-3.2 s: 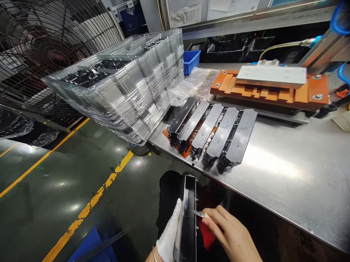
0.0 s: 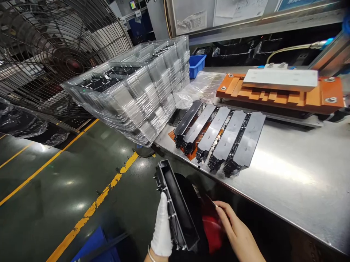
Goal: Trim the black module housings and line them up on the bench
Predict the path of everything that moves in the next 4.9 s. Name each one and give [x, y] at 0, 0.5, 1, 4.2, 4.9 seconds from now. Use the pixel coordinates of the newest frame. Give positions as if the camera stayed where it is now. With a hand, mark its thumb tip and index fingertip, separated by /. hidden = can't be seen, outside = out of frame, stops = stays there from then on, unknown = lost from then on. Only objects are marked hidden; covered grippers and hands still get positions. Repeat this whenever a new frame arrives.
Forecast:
black module housing: [176, 207] [182, 222] [184, 224] [182, 203] [196, 222]
metal trimming knife: [215, 207] [207, 193] [206, 187] hidden [222, 214]
left hand: [162, 194]/[168, 187] [172, 216]/[182, 211] [174, 214]/[185, 212] [185, 227]/[182, 193] [181, 227]/[184, 202]
right hand: [217, 210]/[211, 203] [210, 198]/[203, 189] [210, 193]/[204, 184] unknown

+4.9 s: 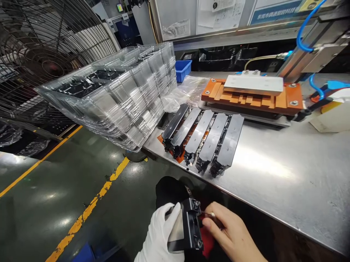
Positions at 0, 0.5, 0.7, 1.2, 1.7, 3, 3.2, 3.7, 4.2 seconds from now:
black module housing: [186, 226] [185, 223] [188, 228] [181, 221] [182, 219] [162, 213] stops
metal trimming knife: [211, 215] [204, 218] [210, 202] [210, 214] [209, 227] [210, 232] [213, 218] [212, 216] [207, 236]
left hand: [172, 232]/[174, 206] [175, 237]/[175, 204] [179, 241]/[176, 206] [170, 226]/[172, 203] [172, 230]/[173, 202] [159, 215]/[178, 197] [160, 217]/[178, 198] [159, 221]/[180, 205] [158, 222]/[178, 203]
right hand: [202, 216]/[209, 226] [205, 215]/[202, 224] [210, 207]/[204, 215] unknown

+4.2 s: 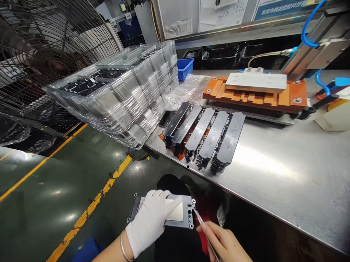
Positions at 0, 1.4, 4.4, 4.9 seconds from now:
black module housing: [162, 210] [169, 212] [167, 203] [168, 201]
metal trimming knife: [206, 232] [204, 227] [197, 216] [197, 215]
left hand: [159, 217]/[179, 200] [172, 223]/[183, 223] [167, 204]/[171, 198] [168, 203]/[175, 197]
right hand: [201, 222]/[196, 233] [192, 245]/[199, 239] [184, 229]/[193, 226] [184, 216]/[195, 220]

